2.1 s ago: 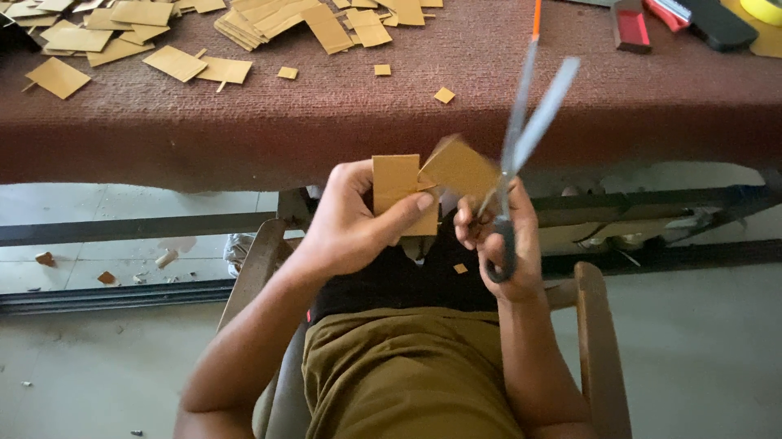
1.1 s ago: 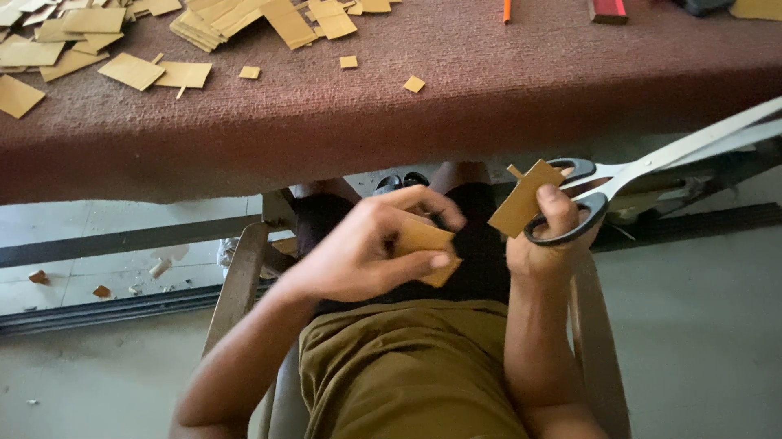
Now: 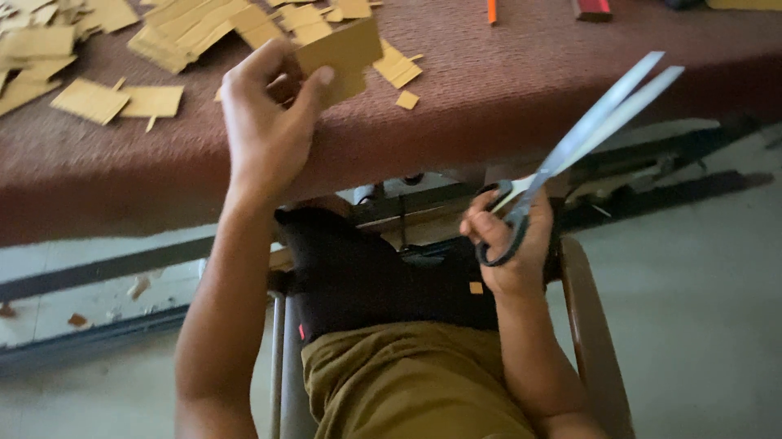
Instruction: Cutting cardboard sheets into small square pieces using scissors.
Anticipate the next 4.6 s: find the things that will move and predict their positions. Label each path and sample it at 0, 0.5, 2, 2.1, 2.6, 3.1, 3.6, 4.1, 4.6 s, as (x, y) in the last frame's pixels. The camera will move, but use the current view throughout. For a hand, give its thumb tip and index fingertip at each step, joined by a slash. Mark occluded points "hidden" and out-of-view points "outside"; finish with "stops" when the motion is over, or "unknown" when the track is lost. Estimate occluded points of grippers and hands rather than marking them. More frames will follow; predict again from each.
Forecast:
black-handled scissors: (536, 182) (501, 211) (386, 205) (366, 185) (340, 181) (348, 178) (363, 189) (353, 186) (360, 189)
notched cardboard piece: (338, 59) (330, 72) (353, 104) (331, 90) (300, 96) (320, 106) (339, 114) (326, 112) (348, 130)
left hand: (325, 73)/(302, 91) (312, 65)/(287, 101) (331, 124)/(315, 137) (309, 116)/(298, 124) (293, 126)/(276, 136) (314, 139)/(297, 148) (331, 144)/(336, 178) (316, 148)/(325, 181) (326, 162)/(336, 197)
right hand: (477, 217)/(495, 198) (445, 252)/(463, 228) (382, 252)/(394, 234) (367, 231)/(365, 205) (343, 230)/(342, 203) (353, 236)/(351, 207) (368, 240)/(365, 208) (358, 237)/(360, 213) (366, 251)/(358, 214)

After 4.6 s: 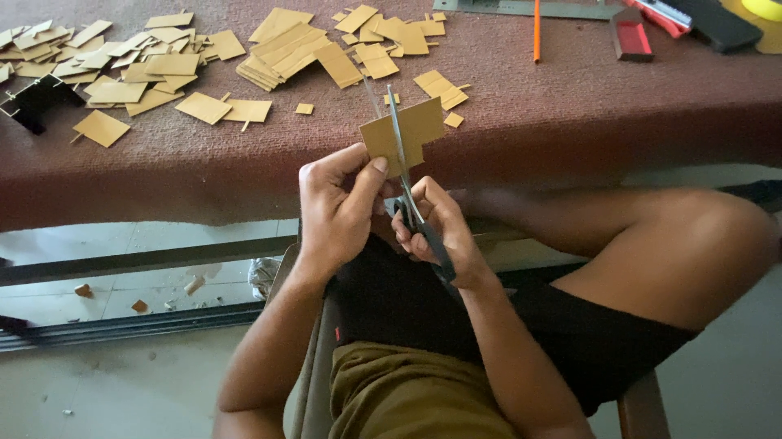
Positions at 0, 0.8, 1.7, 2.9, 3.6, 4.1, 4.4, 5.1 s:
notched cardboard piece: (402, 134) (409, 136) (405, 127) (395, 120) (397, 141) (389, 130) (377, 116) (355, 129)
left hand: (381, 160)/(385, 190) (387, 161)/(395, 193) (379, 154)/(381, 192) (372, 150)/(379, 185) (362, 147)/(365, 170) (362, 144)/(349, 141) (357, 140)/(324, 96) (369, 158)/(360, 142)

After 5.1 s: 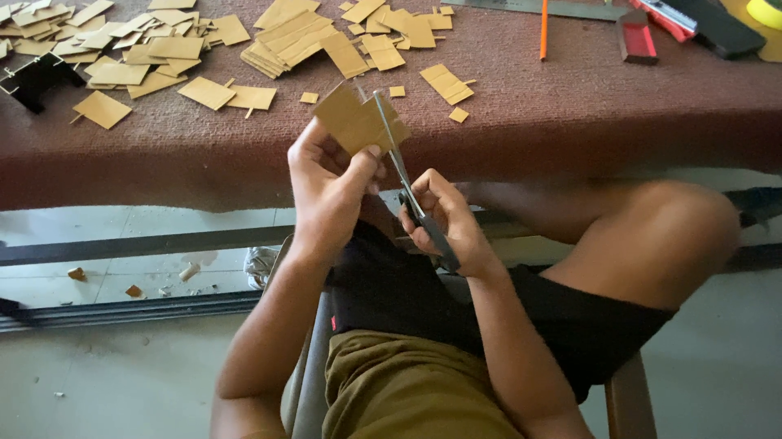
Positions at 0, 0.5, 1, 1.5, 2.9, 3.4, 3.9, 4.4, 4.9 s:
black-handled scissors: (406, 183) (408, 177) (422, 79) (435, 29) (435, 19) (434, 27) (438, 25) outside (443, 31)
notched cardboard piece: (360, 119) (368, 112) (361, 7) outside outside outside outside outside outside
left hand: (374, 150)/(365, 133) (377, 147)/(377, 142) (392, 44)/(388, 48) (412, 4)/(408, 27) outside outside outside/(412, 9) outside outside
right hand: (410, 231)/(408, 207) (408, 225)/(408, 200) (423, 117)/(426, 106) (445, 56)/(443, 60) (451, 39)/(457, 36) (449, 57)/(459, 39) (447, 49)/(459, 39) (459, 38)/(456, 21) (452, 69)/(465, 44)

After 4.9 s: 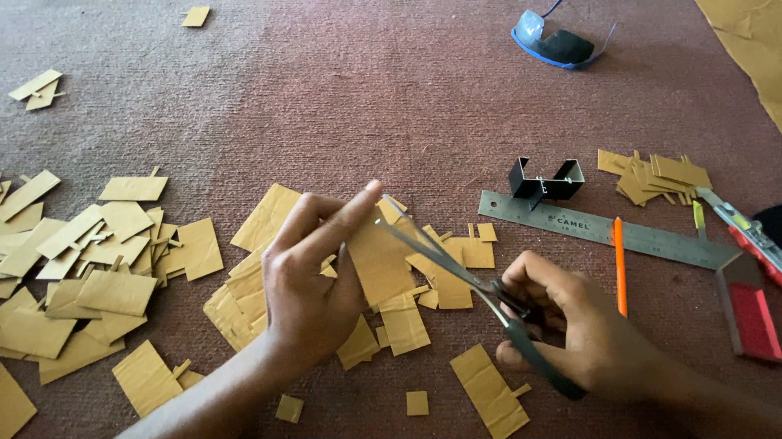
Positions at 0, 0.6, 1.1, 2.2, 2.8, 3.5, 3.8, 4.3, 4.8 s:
black-handled scissors: (479, 287) (479, 286) (485, 297) (486, 304) (486, 295) (512, 234) (512, 232) (519, 241) (510, 235)
creased cardboard rectangle with tab: (489, 390) (489, 390) (489, 390) (489, 390) (489, 390) (489, 390) (489, 390) (489, 390) (511, 418)
notched cardboard piece: (380, 260) (390, 248) (427, 276) (454, 306) (445, 299) (245, 234) (212, 240) stops
cardboard rectangle with tab: (357, 345) (357, 345) (357, 345) (357, 345) (357, 345) (357, 345) (357, 345) (371, 321) hidden
cardboard rectangle with tab: (403, 323) (403, 323) (403, 323) (403, 323) (403, 323) (403, 323) (403, 323) (420, 305) (445, 305)
left hand: (345, 239)/(376, 185) (393, 254)/(363, 217) (420, 271)/(423, 299) (441, 300)/(443, 325) (432, 294)/(437, 319) (245, 201)/(268, 196) (239, 208)/(241, 162) (343, 352)/(378, 303) (483, 405)/(506, 370)
right hand: (489, 353)/(509, 317) (489, 359)/(509, 317) (506, 367)/(511, 323) (508, 381)/(515, 329) (512, 378)/(509, 293) (518, 296)/(533, 253) (520, 294)/(533, 252) (518, 295)/(531, 252) (512, 299)/(533, 252)

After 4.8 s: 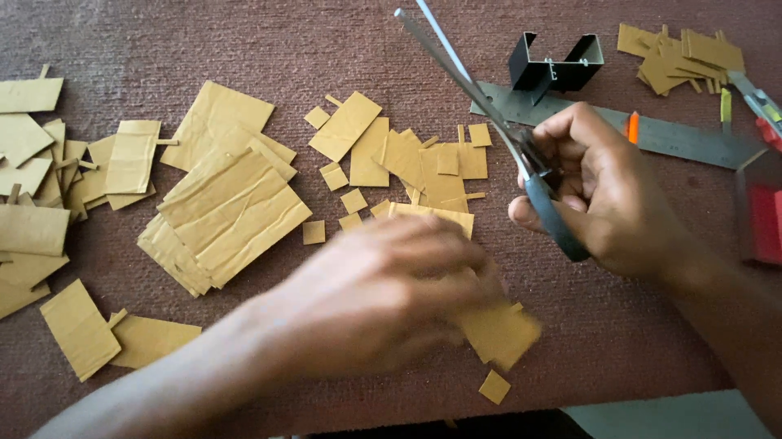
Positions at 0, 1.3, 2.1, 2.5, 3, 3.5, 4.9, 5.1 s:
black-handled scissors: (510, 137) (494, 143) (502, 160) (511, 143) (513, 137) (530, 124) (527, 126) (518, 128)
creased cardboard rectangle with tab: (499, 332) (468, 324) (468, 324) (468, 324) (468, 324) (468, 324) (328, 87) (360, 155)
cardboard rectangle with tab: (430, 223) (424, 220) (462, 253) (461, 216) (111, 22) hidden hidden hidden
left hand: (474, 334)/(502, 295) (448, 272)/(464, 169) (447, 238)/(462, 222) (445, 235)/(468, 155) (288, 159)/(301, 83) (230, 185)/(233, 128) (310, 110)/(303, 103) (360, 159)/(347, 156)
right hand: (508, 213)/(536, 156) (501, 222)/(531, 162) (543, 233)/(505, 208) (555, 220)/(506, 208) (533, 209)/(515, 186) (551, 201)/(523, 175) (528, 201)/(523, 171) (526, 210)/(525, 175)

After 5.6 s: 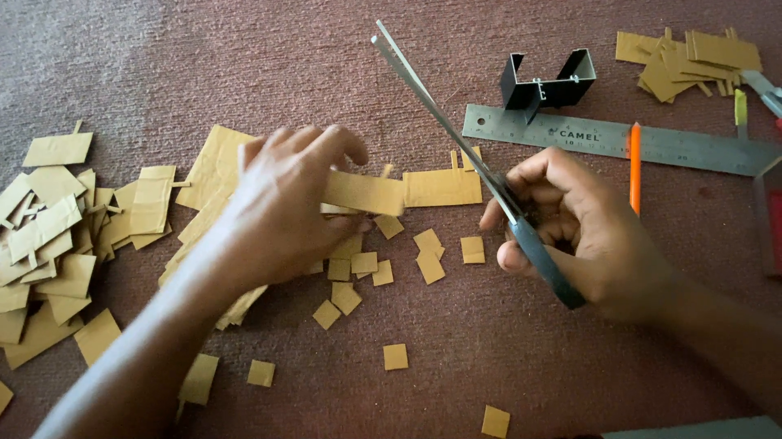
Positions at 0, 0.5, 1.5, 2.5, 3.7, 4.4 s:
black-handled scissors: (491, 183) (490, 181) (587, 110) (540, 120) (514, 155) (502, 163)
creased cardboard rectangle with tab: (363, 193) (305, 160) (454, 197) hidden hidden hidden
cardboard rectangle with tab: (442, 188) (442, 188) (447, 215) hidden hidden hidden
stack of cardboard sheets: (226, 268) (226, 268) (226, 268) (226, 268) (233, 221) (246, 227)
left hand: (361, 226)/(361, 165) (339, 167)/(327, 159) (445, 211)/(426, 192) (207, 269)/(168, 225) (263, 240)/(205, 185) (248, 246)/(224, 206)
right hand: (498, 256)/(503, 205) (500, 257)/(506, 204) (581, 180)/(578, 140) (540, 189)/(545, 157) (512, 221)/(524, 176) (505, 234)/(521, 184)

